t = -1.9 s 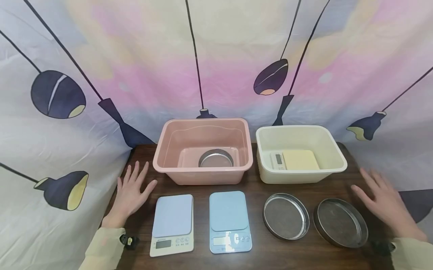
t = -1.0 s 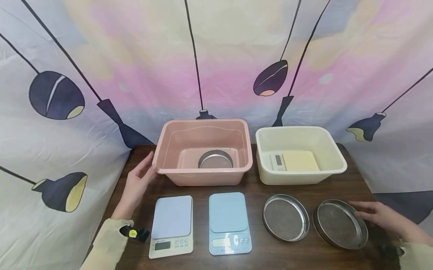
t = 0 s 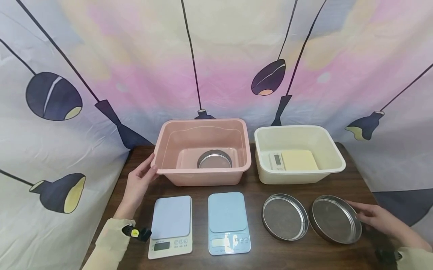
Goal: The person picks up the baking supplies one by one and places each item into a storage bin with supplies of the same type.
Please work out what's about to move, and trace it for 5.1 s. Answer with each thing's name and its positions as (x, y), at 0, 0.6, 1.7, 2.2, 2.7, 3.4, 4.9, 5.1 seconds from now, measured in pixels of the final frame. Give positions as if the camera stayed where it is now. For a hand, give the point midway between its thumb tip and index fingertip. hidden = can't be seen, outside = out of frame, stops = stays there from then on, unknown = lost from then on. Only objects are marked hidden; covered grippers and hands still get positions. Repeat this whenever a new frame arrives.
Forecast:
round metal sieve: (336, 219) (337, 214) (334, 203) (324, 188) (305, 171) (280, 151) (233, 129) hidden
right hand: (342, 208) (347, 207) (345, 191) (337, 176) (320, 159) (295, 135) (249, 117) unknown

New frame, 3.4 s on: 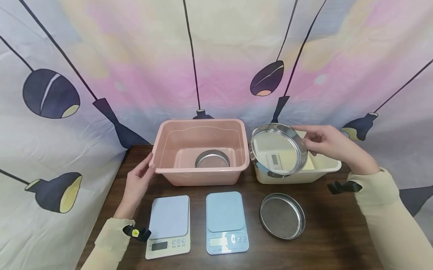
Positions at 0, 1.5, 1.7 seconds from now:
round metal sieve: (278, 151) (233, 128) hidden
right hand: (293, 135) (248, 117) unknown

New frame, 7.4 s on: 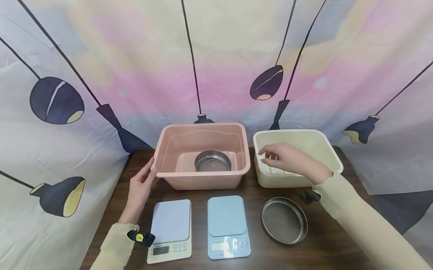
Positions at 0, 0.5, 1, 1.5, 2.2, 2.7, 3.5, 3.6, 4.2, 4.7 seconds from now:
right hand: (256, 159) (272, 175) (283, 192) (288, 199) (290, 206) (291, 207) (290, 207) (291, 207) (291, 205) (290, 200)

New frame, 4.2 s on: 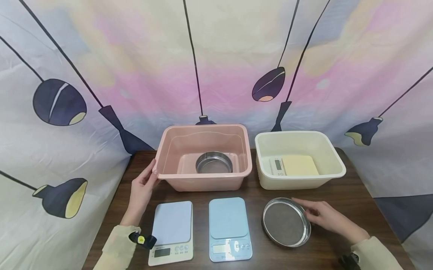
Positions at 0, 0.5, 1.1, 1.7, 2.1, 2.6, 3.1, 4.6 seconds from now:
round metal sieve: (286, 222) (286, 219) (284, 206) (270, 190) (258, 173) (244, 159) (231, 149) (210, 156)
right hand: (293, 207) (292, 202) (291, 187) (278, 171) (268, 156) (254, 142) (240, 132) (218, 143)

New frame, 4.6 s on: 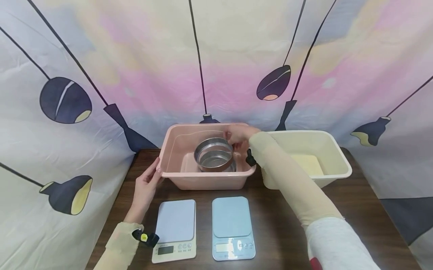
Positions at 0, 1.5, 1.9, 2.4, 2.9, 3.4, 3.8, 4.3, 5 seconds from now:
right hand: (222, 142) (226, 146) (229, 140) (243, 142) (271, 150) (293, 156) (314, 160) (334, 163) (341, 165)

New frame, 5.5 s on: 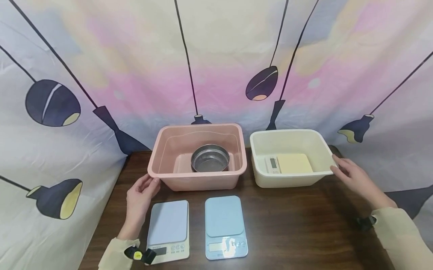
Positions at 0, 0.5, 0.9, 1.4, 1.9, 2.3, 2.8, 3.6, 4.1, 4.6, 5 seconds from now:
light blue kitchen scale: (226, 227) (226, 227) (226, 227) (226, 227) (226, 227) (226, 227) (227, 223) (231, 221) (233, 220) (240, 222) (250, 211)
left hand: (149, 176) (173, 191) (190, 199) (202, 209) (206, 215) (206, 222) (210, 217) (211, 221) (209, 221) (213, 217) (221, 205)

